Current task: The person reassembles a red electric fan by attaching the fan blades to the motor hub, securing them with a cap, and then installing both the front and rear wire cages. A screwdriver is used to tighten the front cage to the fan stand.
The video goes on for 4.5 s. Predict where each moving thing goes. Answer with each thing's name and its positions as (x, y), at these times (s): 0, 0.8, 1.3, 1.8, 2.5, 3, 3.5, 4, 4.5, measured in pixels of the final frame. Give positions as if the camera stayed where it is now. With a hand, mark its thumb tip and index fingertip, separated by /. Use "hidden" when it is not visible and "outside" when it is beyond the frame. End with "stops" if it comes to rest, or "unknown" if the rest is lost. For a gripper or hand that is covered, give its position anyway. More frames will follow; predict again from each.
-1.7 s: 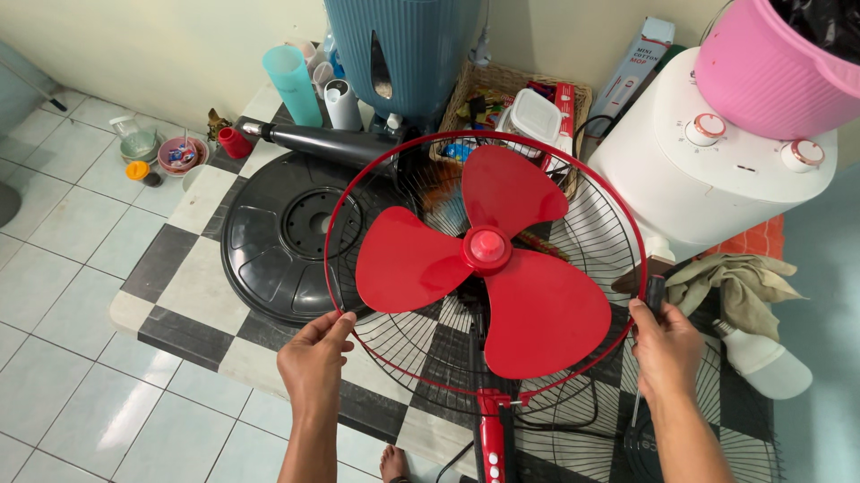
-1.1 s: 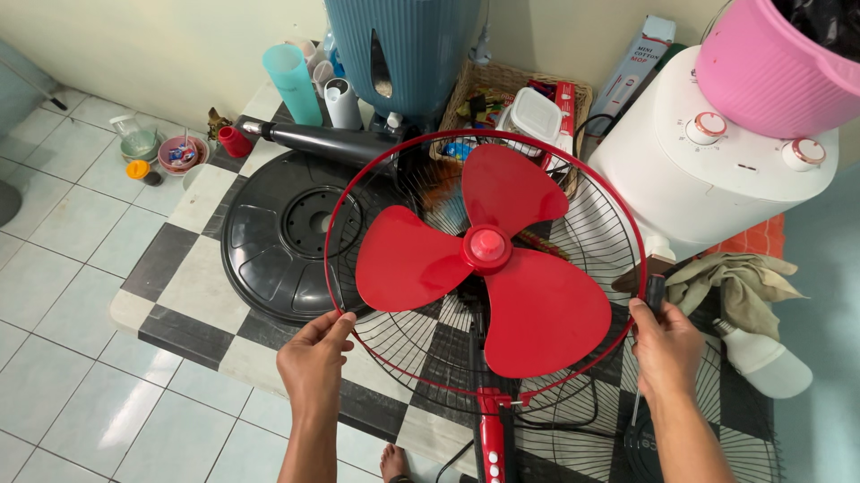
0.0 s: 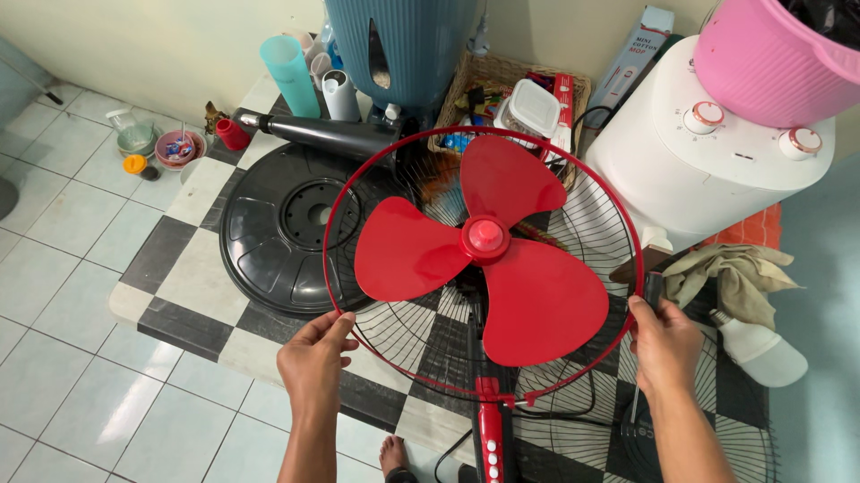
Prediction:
screwdriver with black and red handle: (645, 335) (645, 336) (654, 314) (650, 261) (650, 254) (647, 257) (650, 256) (649, 254) (647, 248)
left hand: (348, 314)/(343, 316) (356, 314)/(352, 313) (339, 285)/(336, 287) (334, 228)/(328, 225) (389, 148)/(389, 144) (455, 127)/(455, 124) (505, 139)/(503, 138) (507, 145)/(503, 146) (508, 143)/(500, 147)
right hand: (634, 298)/(633, 300) (629, 301)/(630, 302) (633, 278)/(634, 279) (625, 243)/(636, 244) (622, 237)/(633, 241) (619, 239)/(632, 245) (621, 237)/(634, 236) (621, 237)/(628, 239) (620, 238)/(627, 248)

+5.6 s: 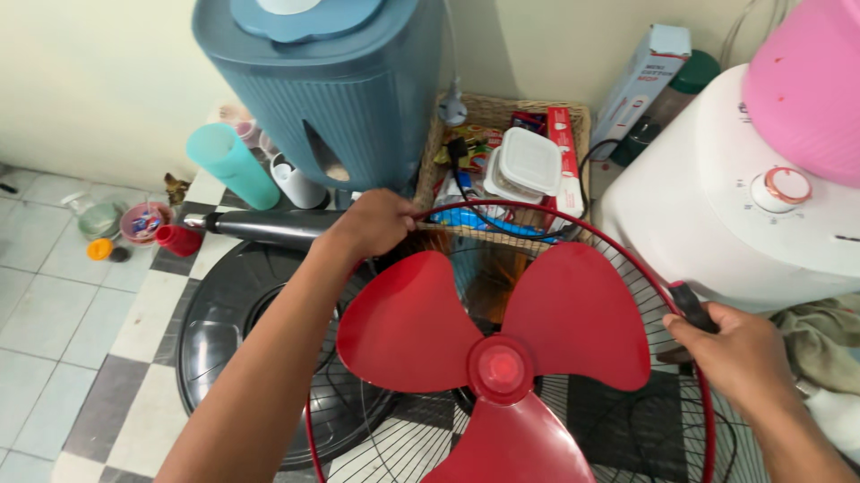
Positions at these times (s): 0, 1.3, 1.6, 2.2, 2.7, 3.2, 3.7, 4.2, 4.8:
red fan guard ring: (508, 382) (518, 369) (522, 370) (508, 374) (502, 376) (503, 378) (502, 363) (509, 395) (513, 390)
screwdriver with black and red handle: (707, 329) (705, 311) (709, 307) (722, 357) (709, 450) (708, 462) outside outside outside
left hand: (409, 223)/(420, 215) (339, 290)/(348, 272) (324, 335)/(321, 320) (334, 454)/(315, 424) outside outside outside outside outside
right hand: (667, 321)/(680, 332) (667, 308)/(677, 318) (672, 302)/(677, 308) (680, 352)/(693, 354) (674, 443)/(684, 410) (673, 454)/(694, 422) (794, 455)/(772, 452) outside outside

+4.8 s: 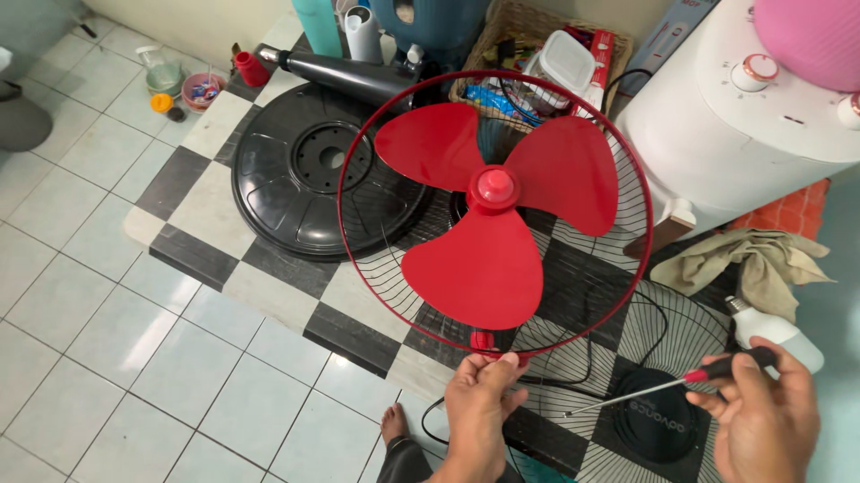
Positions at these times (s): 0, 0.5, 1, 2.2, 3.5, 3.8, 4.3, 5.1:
screwdriver with black and red handle: (685, 380) (658, 346) (642, 344) (629, 350) (616, 353) (614, 344) stops
left hand: (509, 355)/(500, 363) (495, 354)/(488, 360) (496, 357)/(493, 363) (495, 359)/(494, 363) (484, 355)/(482, 359) (483, 356)/(479, 358) (482, 352)/(477, 353) (481, 350)/(478, 349)
right hand: (741, 361)/(751, 351) (716, 337)/(734, 328) (702, 334)/(715, 325) (708, 347)/(688, 332) (683, 339)/(654, 337) (675, 333)/(658, 328) (663, 343)/(650, 343) (676, 351)/(662, 342)

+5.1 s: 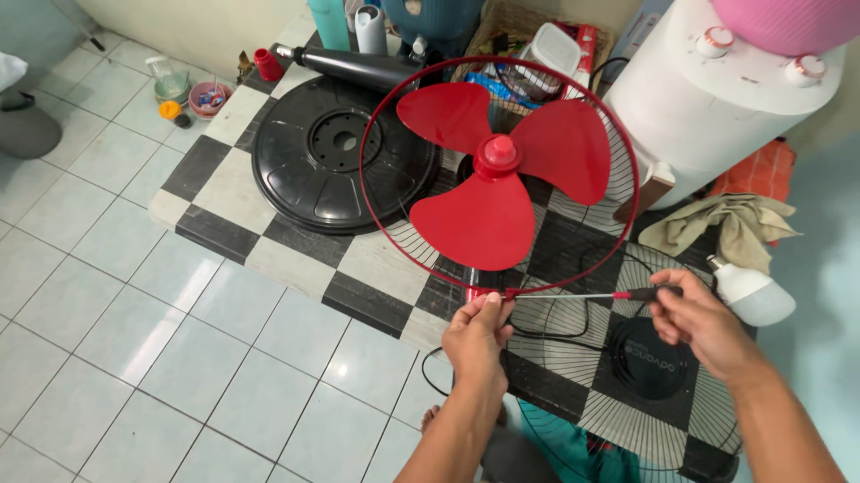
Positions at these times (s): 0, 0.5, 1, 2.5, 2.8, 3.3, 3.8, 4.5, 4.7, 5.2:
screwdriver with black and red handle: (607, 295) (602, 299) (597, 296) (598, 291) (597, 295) (596, 295) (597, 302) (596, 305) (602, 306) (749, 308)
left hand: (493, 295)/(489, 298) (489, 300)/(485, 301) (487, 301)/(483, 303) (488, 299)/(485, 304) (486, 299)/(483, 303) (487, 299)/(483, 303) (487, 300)/(484, 302) (486, 300)/(483, 303) (485, 299)/(481, 303) (461, 286)/(460, 293)
right hand: (664, 292)/(652, 287) (657, 301)/(642, 294) (652, 297)/(638, 291) (647, 282)/(640, 287) (646, 290)/(632, 285) (652, 285)/(633, 290) (642, 298)/(632, 301) (637, 297)/(638, 319) (649, 298)/(645, 321) (731, 337)/(718, 331)

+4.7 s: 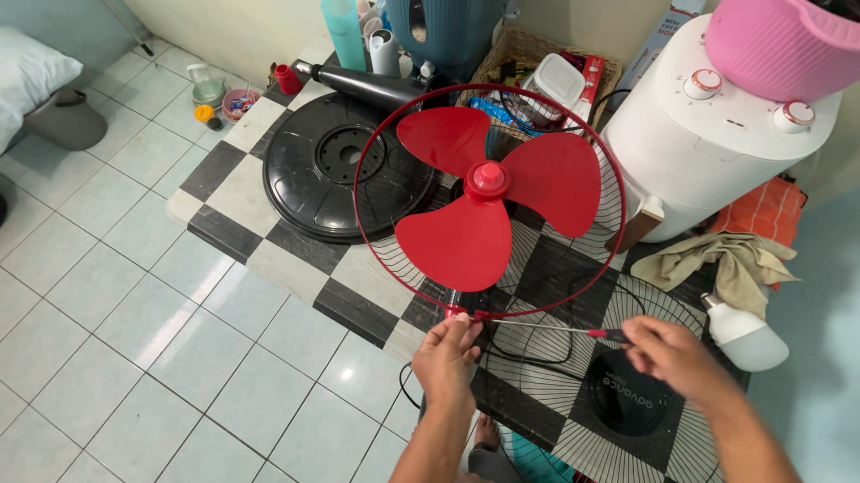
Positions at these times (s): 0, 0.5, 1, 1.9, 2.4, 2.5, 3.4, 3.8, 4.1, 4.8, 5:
red fan guard ring: (489, 200) (488, 203) (490, 209) (474, 212) (474, 219) (476, 219) (464, 202) stops
screwdriver with black and red handle: (583, 331) (735, 345) (658, 269) (637, 253) (622, 256) (626, 255) (394, 287) (401, 287) (402, 285) (414, 266) (483, 269)
left hand: (462, 315)/(459, 319) (438, 301)/(438, 307) (414, 292)/(404, 294) (363, 249)/(352, 247) (355, 240)/(347, 239) (359, 241)/(346, 237) (400, 304)/(394, 304) (399, 298)/(396, 298) (398, 301)/(393, 302) (397, 297)/(390, 295) (442, 321)/(440, 328)
right hand: (630, 326)/(626, 350) (715, 374)/(703, 367) (600, 285)/(620, 300) (590, 283)/(610, 279) (594, 288)/(605, 285) (593, 289)/(606, 285) (403, 297)/(406, 296) (413, 300)/(416, 295) (414, 299)/(415, 294) (410, 279)/(430, 276) (470, 290)/(498, 289)

